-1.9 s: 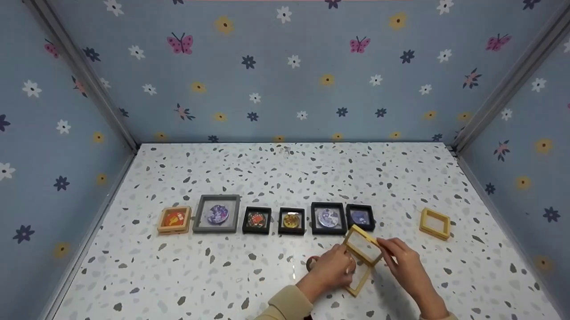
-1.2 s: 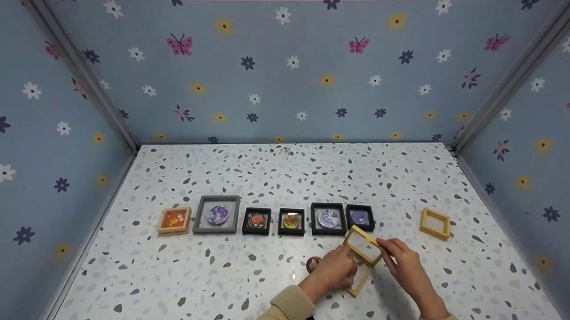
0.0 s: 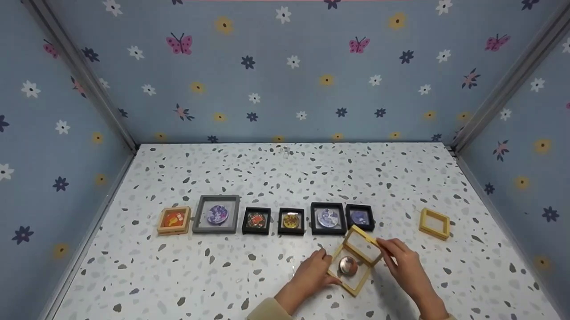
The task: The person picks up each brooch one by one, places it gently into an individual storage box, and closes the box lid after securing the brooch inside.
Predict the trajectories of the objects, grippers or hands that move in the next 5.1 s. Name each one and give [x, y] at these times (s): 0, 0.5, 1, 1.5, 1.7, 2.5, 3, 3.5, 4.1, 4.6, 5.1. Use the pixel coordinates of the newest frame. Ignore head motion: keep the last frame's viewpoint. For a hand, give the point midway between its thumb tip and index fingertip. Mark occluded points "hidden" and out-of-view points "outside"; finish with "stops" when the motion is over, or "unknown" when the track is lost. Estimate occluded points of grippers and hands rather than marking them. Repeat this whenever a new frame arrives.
large yellow display box: [354, 262] [354, 262] [351, 264] [348, 265] [348, 265] [349, 264] [349, 264] [352, 265] [363, 265] [376, 263] [388, 257]
round brown and grey brooch: [348, 267] [348, 267] [348, 267] [348, 267] [348, 267] [348, 267] [348, 267] [350, 265] [361, 264] [375, 262] [386, 257]
left hand: [329, 269] [320, 270] [322, 268] [321, 267] [321, 267] [322, 266] [319, 267] [310, 266] [309, 265] [308, 264] [304, 265]
right hand: [371, 242] [370, 243] [365, 250] [352, 266] [348, 270] [341, 283] [340, 281] [348, 279] [368, 279] [382, 276] [393, 270]

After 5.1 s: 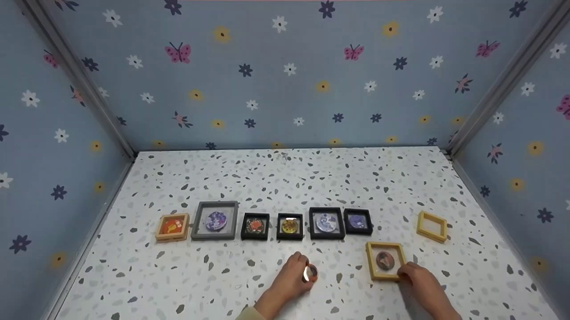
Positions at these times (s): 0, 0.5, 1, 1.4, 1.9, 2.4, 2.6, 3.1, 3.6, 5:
large yellow display box: [387, 260] [395, 250] [396, 239] [394, 231] [392, 224] stops
small yellow display box: [432, 227] [432, 227] [432, 227] [432, 227] [432, 227] [432, 227] [432, 227] [432, 226] [432, 227] [435, 242]
round brown and grey brooch: [385, 260] [394, 251] [394, 239] [393, 231] [391, 224] stops
round orange and black brooch: [309, 273] [302, 271] [293, 272] [288, 274] [285, 275] [284, 275] stops
left hand: [303, 270] [297, 270] [289, 270] [284, 272] [283, 272] [281, 272] stops
right hand: [392, 273] [400, 261] [400, 249] [400, 240] [395, 233] [397, 230] [403, 229] [420, 229] [427, 231] [427, 248]

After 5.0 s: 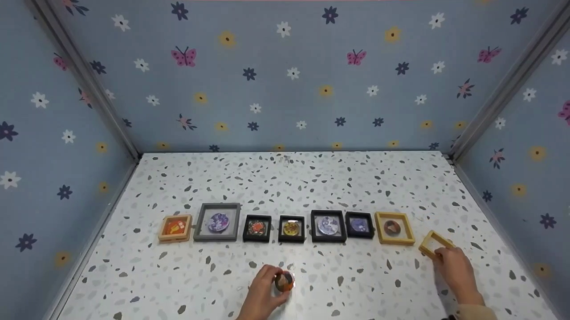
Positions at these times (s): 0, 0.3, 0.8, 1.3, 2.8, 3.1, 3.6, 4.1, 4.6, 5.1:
small yellow display box: [436, 246] [434, 255] [423, 265] [404, 269] [351, 272] [346, 272] [344, 271] [345, 271] [346, 270] [346, 267]
round orange and black brooch: [283, 281] [284, 281] [285, 282] [287, 282] [292, 285] [293, 285] [296, 284] [300, 283] [307, 281] [308, 280]
left hand: [281, 278] [281, 278] [283, 279] [284, 279] [289, 281] [290, 281] [293, 281] [297, 279] [304, 278] [305, 278]
right hand: [429, 252] [426, 261] [413, 272] [393, 278] [338, 280] [333, 281] [331, 282] [334, 278] [338, 273] [343, 271]

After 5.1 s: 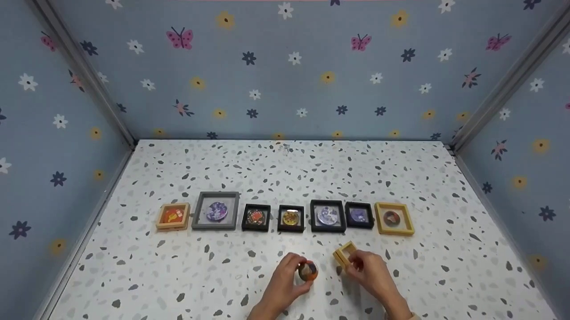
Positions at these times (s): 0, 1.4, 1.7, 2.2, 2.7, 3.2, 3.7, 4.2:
round orange and black brooch: [307, 270] [309, 270] [310, 270] [316, 267] [328, 265] [337, 263] stops
left hand: [304, 267] [305, 267] [307, 267] [312, 265] [324, 262] [334, 259] stops
right hand: [342, 261] [346, 255] [349, 249] [352, 242] stops

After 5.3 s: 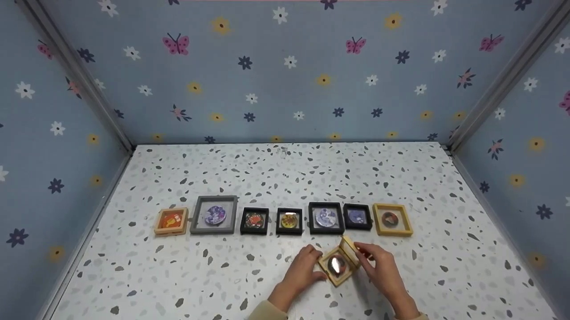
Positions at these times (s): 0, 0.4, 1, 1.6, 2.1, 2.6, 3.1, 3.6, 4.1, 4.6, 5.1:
small yellow display box: [340, 262] [338, 264] [336, 264] [336, 263] [337, 263] [350, 265] [370, 267] [408, 259] [429, 248] [431, 232] [427, 223]
round orange and black brooch: [337, 265] [337, 265] [337, 265] [337, 264] [337, 263] [349, 266] [370, 267] [408, 259] [429, 249] [431, 232] [427, 223]
left hand: [319, 262] [318, 260] [319, 260] [316, 259] [312, 257] [295, 253] [278, 258] [260, 255] [252, 254] [244, 254] unknown
right hand: [348, 244] [342, 249] [328, 260] [323, 268] [325, 270] [344, 272] [369, 273] [409, 267] [429, 254] [430, 236] [427, 227]

